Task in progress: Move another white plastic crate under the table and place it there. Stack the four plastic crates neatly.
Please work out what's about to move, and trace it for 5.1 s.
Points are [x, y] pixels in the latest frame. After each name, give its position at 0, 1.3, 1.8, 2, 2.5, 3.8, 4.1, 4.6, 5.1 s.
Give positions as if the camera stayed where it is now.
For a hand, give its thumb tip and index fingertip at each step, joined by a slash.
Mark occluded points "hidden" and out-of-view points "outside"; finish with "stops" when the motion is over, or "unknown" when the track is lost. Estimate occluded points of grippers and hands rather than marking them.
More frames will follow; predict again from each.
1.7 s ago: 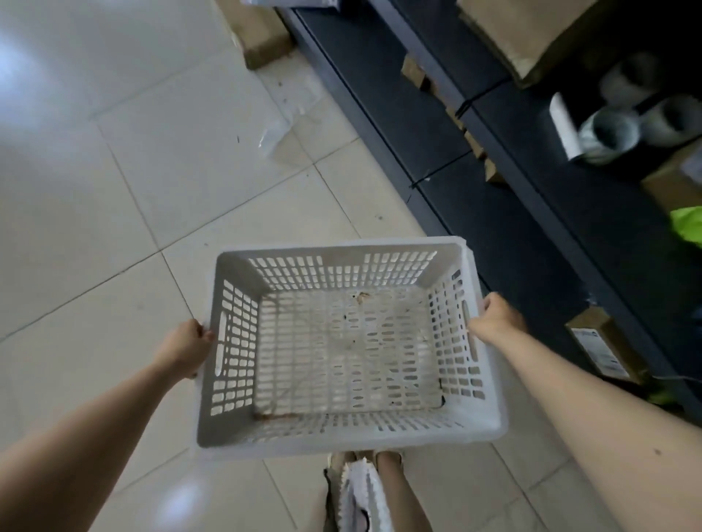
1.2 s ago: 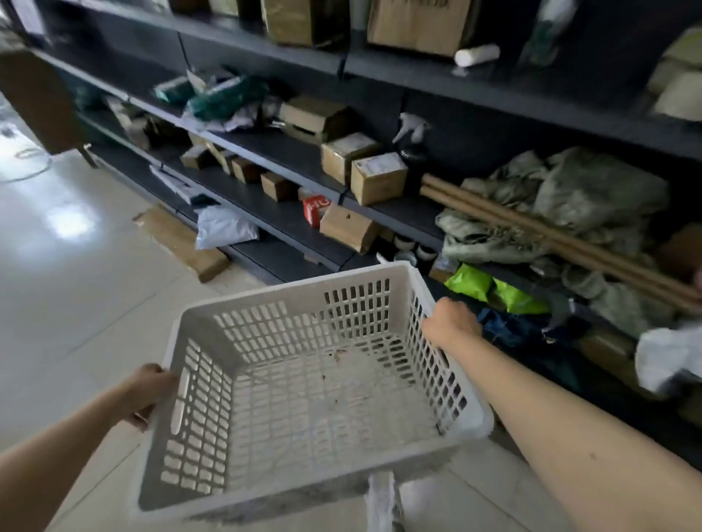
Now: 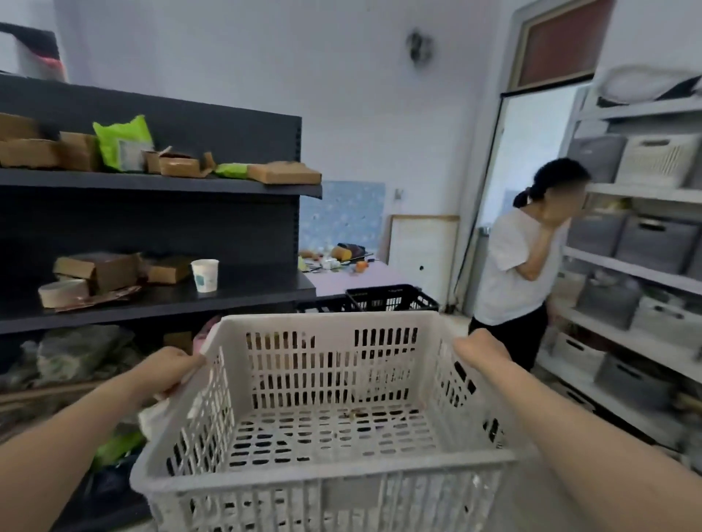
off-white slotted plastic crate: [331, 422] [441, 282] [416, 260] [409, 259] [401, 264] [403, 265] [407, 263] [410, 267] [400, 283]
left hand: [203, 361]/[187, 380] [380, 259]/[379, 262] [367, 242]/[367, 242] [364, 240]/[364, 241] [354, 248]/[356, 253] [367, 258]/[357, 262] [375, 259]/[365, 267] [382, 279]/[373, 278] [366, 304]/[363, 305]
right hand: [465, 345]/[470, 352] [498, 268]/[504, 273] [463, 246]/[464, 246] [451, 243]/[450, 243] [431, 247]/[431, 248] [442, 253]/[444, 253] [445, 258]/[448, 256] [441, 270]/[449, 257] [437, 296]/[437, 295]

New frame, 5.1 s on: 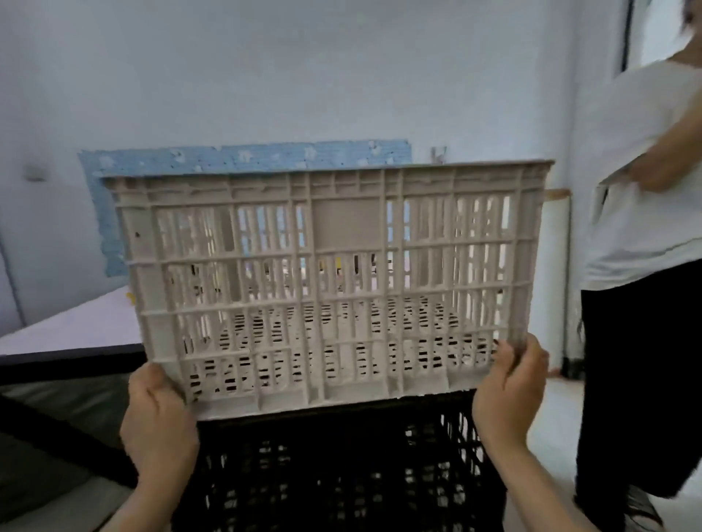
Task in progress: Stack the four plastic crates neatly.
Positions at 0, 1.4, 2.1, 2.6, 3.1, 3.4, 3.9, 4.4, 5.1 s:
off-white slotted plastic crate: [335, 287] [337, 283] [332, 283] [339, 280] [344, 276] [345, 271] [335, 281] [332, 278] [347, 275]
left hand: [155, 371]/[171, 372] [146, 410]/[156, 399] [151, 407]/[162, 383] [148, 412]/[154, 382] [162, 394]/[178, 384] [150, 360]/[174, 369] [135, 375]/[159, 384] [139, 385]/[159, 374] [155, 386]/[176, 391]
right hand: [507, 346]/[510, 339] [503, 344]/[520, 345] [498, 352]/[521, 339] [499, 348]/[513, 343] [501, 349]/[521, 342] [504, 346]/[516, 340] [494, 353]/[505, 347] [495, 342]/[509, 346] [510, 345]/[522, 345]

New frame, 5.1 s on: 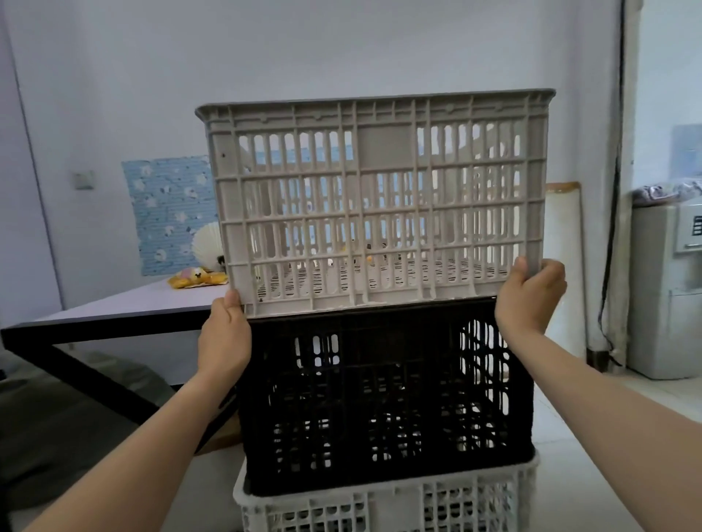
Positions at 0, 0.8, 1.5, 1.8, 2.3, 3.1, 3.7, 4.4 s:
off-white slotted plastic crate: [382, 204] [371, 210] [373, 207] [371, 202] [363, 221] stops
black plastic crate: [386, 397] [386, 397] [386, 397] [386, 397] [380, 396] [376, 388] stops
left hand: [228, 295]/[240, 309] [222, 299]/[229, 302] [229, 307]/[240, 304] [228, 309]/[242, 309] [248, 418]/[256, 419] [243, 450]/[253, 451] [249, 471]/[241, 448] [243, 475]/[245, 466]
right hand: [524, 259]/[535, 264] [513, 260]/[524, 272] [515, 262]/[522, 280] [517, 285]/[529, 295] [520, 282]/[521, 298] [496, 405]/[506, 419] [492, 404]/[505, 419] [496, 404]/[511, 418]

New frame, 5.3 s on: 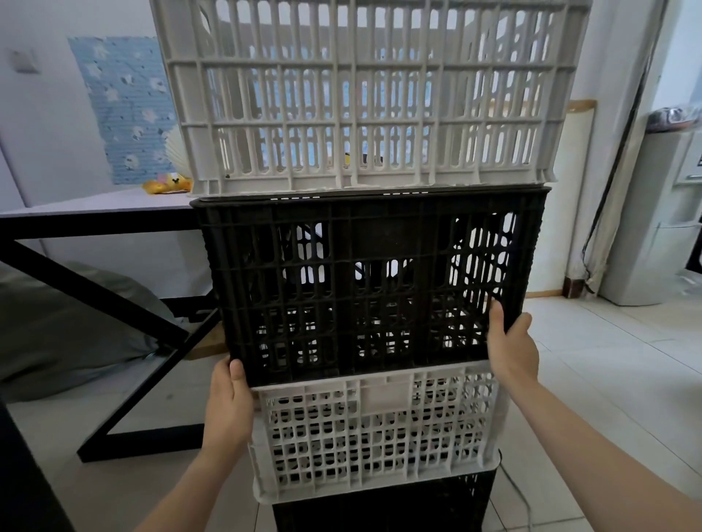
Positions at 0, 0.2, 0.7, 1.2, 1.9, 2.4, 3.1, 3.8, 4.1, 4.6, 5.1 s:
left hand: [238, 357]/[246, 355] [238, 360]/[247, 358] [236, 364]/[239, 359] [261, 401]/[248, 391] [259, 404]/[248, 393] [275, 473]/[262, 463] [267, 489]/[276, 475] [261, 487]/[267, 475] [261, 489]/[266, 478] [266, 493]/[265, 478] [270, 489]/[271, 475]
right hand: [496, 304]/[503, 326] [494, 305]/[504, 327] [492, 345]/[500, 334] [498, 350]/[518, 340] [511, 351]/[503, 356] [484, 427]/[495, 426] [499, 454]/[482, 449] [498, 461]/[495, 449] [494, 466]/[495, 450] [499, 465]/[495, 445] [488, 461]/[496, 460]

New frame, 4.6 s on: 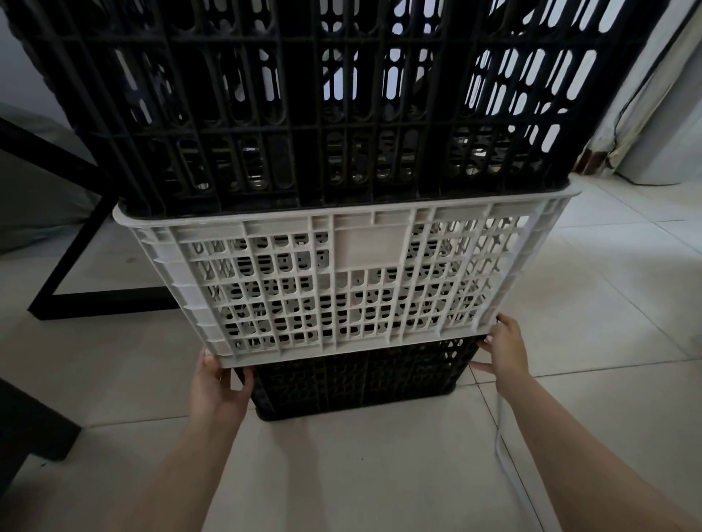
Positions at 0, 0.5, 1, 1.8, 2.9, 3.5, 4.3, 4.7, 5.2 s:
left hand: [222, 353]/[218, 338] [226, 349]/[226, 336] [223, 342]/[232, 336] [227, 345]/[229, 337] [220, 349]/[220, 336] [223, 348]/[228, 342] [227, 348]/[232, 340] [228, 350]/[229, 345] [227, 344]/[233, 338]
right hand: [493, 330]/[490, 312] [481, 327]/[488, 326] [483, 324]/[471, 329] [479, 331]/[485, 324] [481, 329]/[486, 325] [479, 328]/[483, 326] [485, 326]/[482, 328] stops

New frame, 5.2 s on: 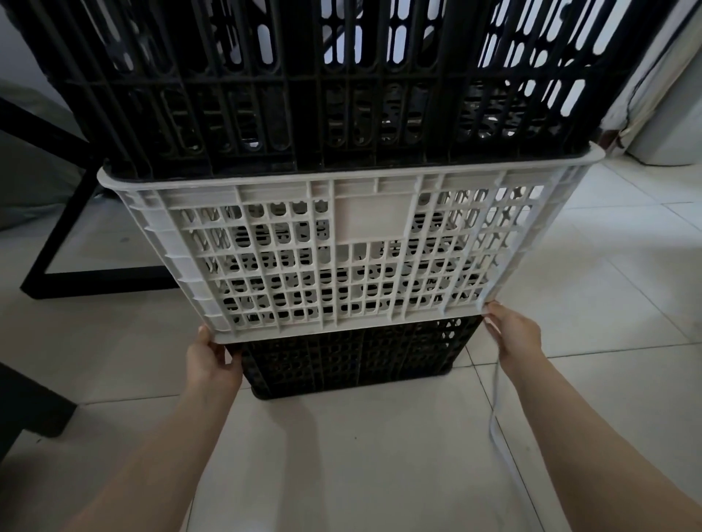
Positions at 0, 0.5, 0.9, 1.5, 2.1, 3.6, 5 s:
white lattice plastic crate: [353, 252] [343, 251] [337, 248] [340, 249] [344, 247] stops
left hand: [215, 321]/[222, 315] [231, 332]/[218, 326] [255, 334]/[209, 321] [260, 332]/[217, 311] [259, 333]/[209, 317] [200, 322]/[209, 327] [180, 288]/[179, 266]
right hand: [482, 308]/[483, 307] [484, 302]/[499, 294] [482, 315]/[489, 298] [455, 317]/[498, 296] [453, 313]/[492, 294] [484, 295]/[472, 295] [485, 291]/[487, 273]

